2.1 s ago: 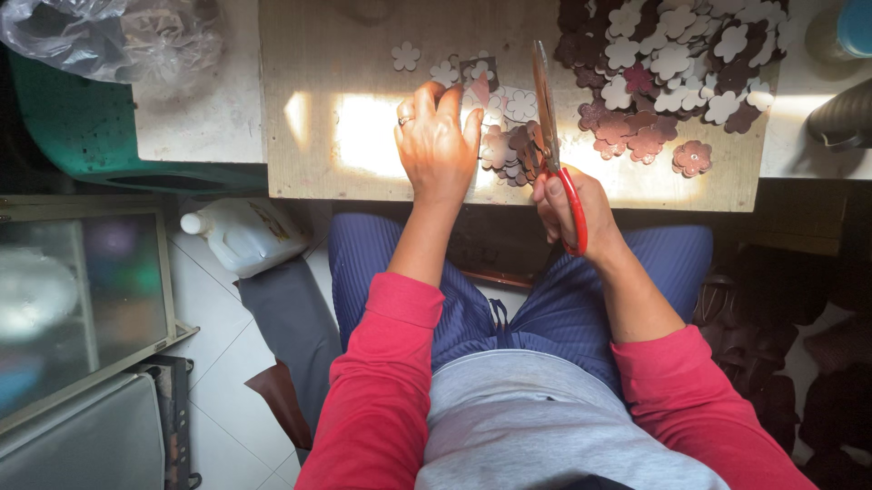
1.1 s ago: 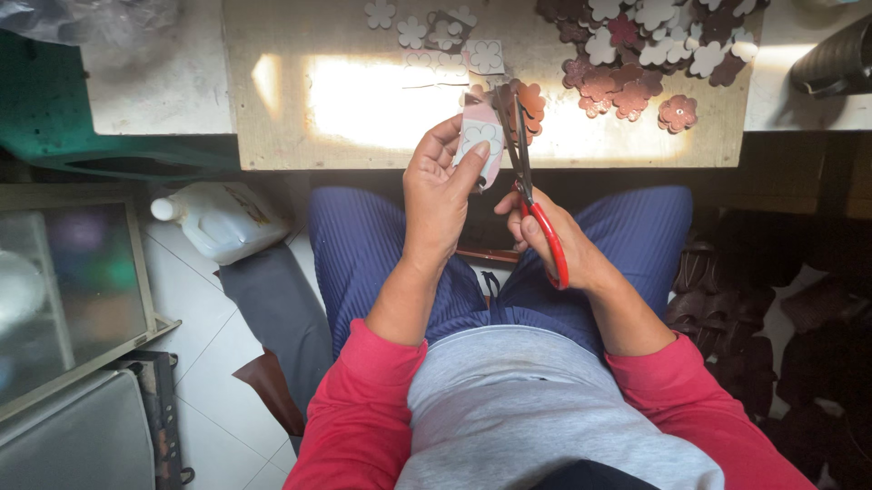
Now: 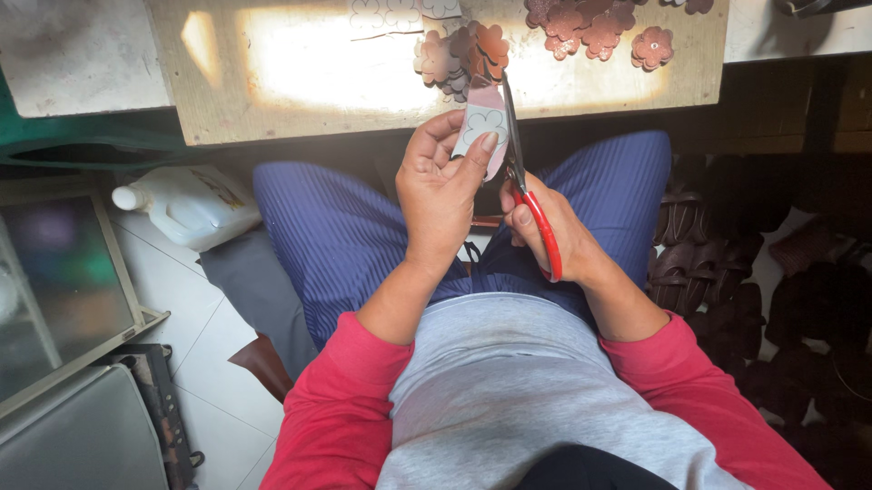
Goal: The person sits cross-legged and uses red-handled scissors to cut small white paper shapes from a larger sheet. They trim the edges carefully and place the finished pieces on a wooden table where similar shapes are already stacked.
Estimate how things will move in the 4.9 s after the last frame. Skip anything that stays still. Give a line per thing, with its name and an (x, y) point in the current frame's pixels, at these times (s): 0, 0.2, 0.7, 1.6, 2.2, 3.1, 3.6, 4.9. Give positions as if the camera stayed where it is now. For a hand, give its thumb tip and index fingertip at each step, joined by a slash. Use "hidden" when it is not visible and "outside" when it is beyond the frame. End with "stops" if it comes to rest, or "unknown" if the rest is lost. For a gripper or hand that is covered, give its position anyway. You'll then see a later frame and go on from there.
white and pink flower-traced piece: (484, 132) (479, 131) (476, 133) (489, 131) (488, 129) (484, 131) (497, 145) (507, 154)
left hand: (486, 141)/(469, 115) (482, 142)/(467, 115) (478, 141)/(467, 115) (492, 152)/(475, 110) (481, 150)/(463, 106) (470, 141)/(455, 109) (490, 153)/(475, 137) (506, 158)/(498, 164)
right hand: (517, 209)/(501, 200) (517, 213)/(512, 214) (512, 214)/(515, 220) (523, 212)/(503, 204) (517, 218)/(517, 221) (508, 219)/(513, 226) (528, 211)/(499, 203) (525, 215)/(506, 214)

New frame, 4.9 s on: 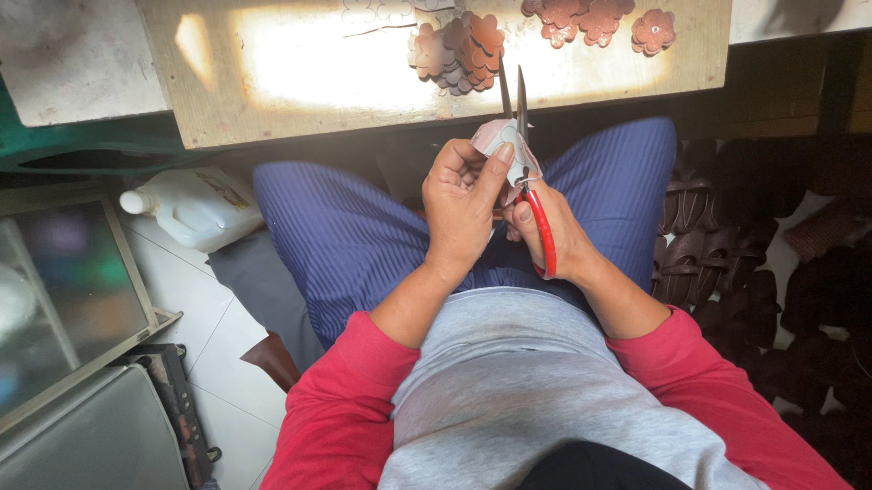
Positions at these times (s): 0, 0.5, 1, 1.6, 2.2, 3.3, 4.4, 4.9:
red-handled scissors: (526, 174) (518, 175) (524, 176) (519, 180) (510, 181) (516, 177) (504, 187) (500, 193)
white and pink flower-traced piece: (505, 147) (498, 144) (502, 149) (490, 148) (474, 144) (481, 136) (463, 133) (457, 132)
left hand: (504, 151)/(496, 158) (493, 145)/(485, 125) (498, 153)/(488, 125) (481, 147)/(468, 115) (463, 139)/(446, 109) (484, 148)/(462, 107) (456, 133)/(419, 94) (441, 125)/(406, 91)
right hand: (524, 210)/(506, 208) (516, 207)/(501, 201) (530, 210)/(498, 192) (525, 205)/(507, 214) (516, 210)/(515, 223) (519, 206)/(511, 211) (507, 214)/(513, 224) (500, 218)/(510, 231)

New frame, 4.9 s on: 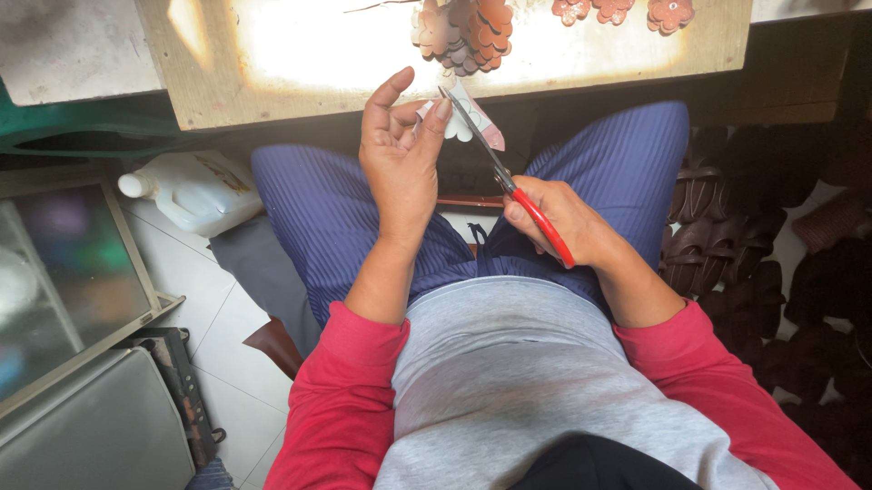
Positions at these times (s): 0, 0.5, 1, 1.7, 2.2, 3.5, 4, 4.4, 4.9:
red-handled scissors: (505, 180) (500, 183) (523, 164) stops
white and pink flower-traced piece: (462, 116) (458, 120) (496, 124) (496, 130) (494, 129) (489, 132) (471, 125) (476, 122) (481, 128)
left hand: (445, 108)/(410, 72) (434, 105)/(402, 70) (496, 135)/(478, 99) (493, 132)/(485, 119) (491, 128)/(484, 115) (485, 133)/(476, 104) (465, 119)/(450, 87) (483, 130)/(455, 86) (490, 135)/(464, 85)
right hand: (505, 205)/(514, 219) (500, 210)/(517, 224) (531, 189)/(508, 201) (528, 190)/(513, 204) (520, 190)/(518, 205) (526, 188)/(518, 202) (519, 192)/(517, 209) (517, 188)/(516, 204) (523, 187)/(503, 193)

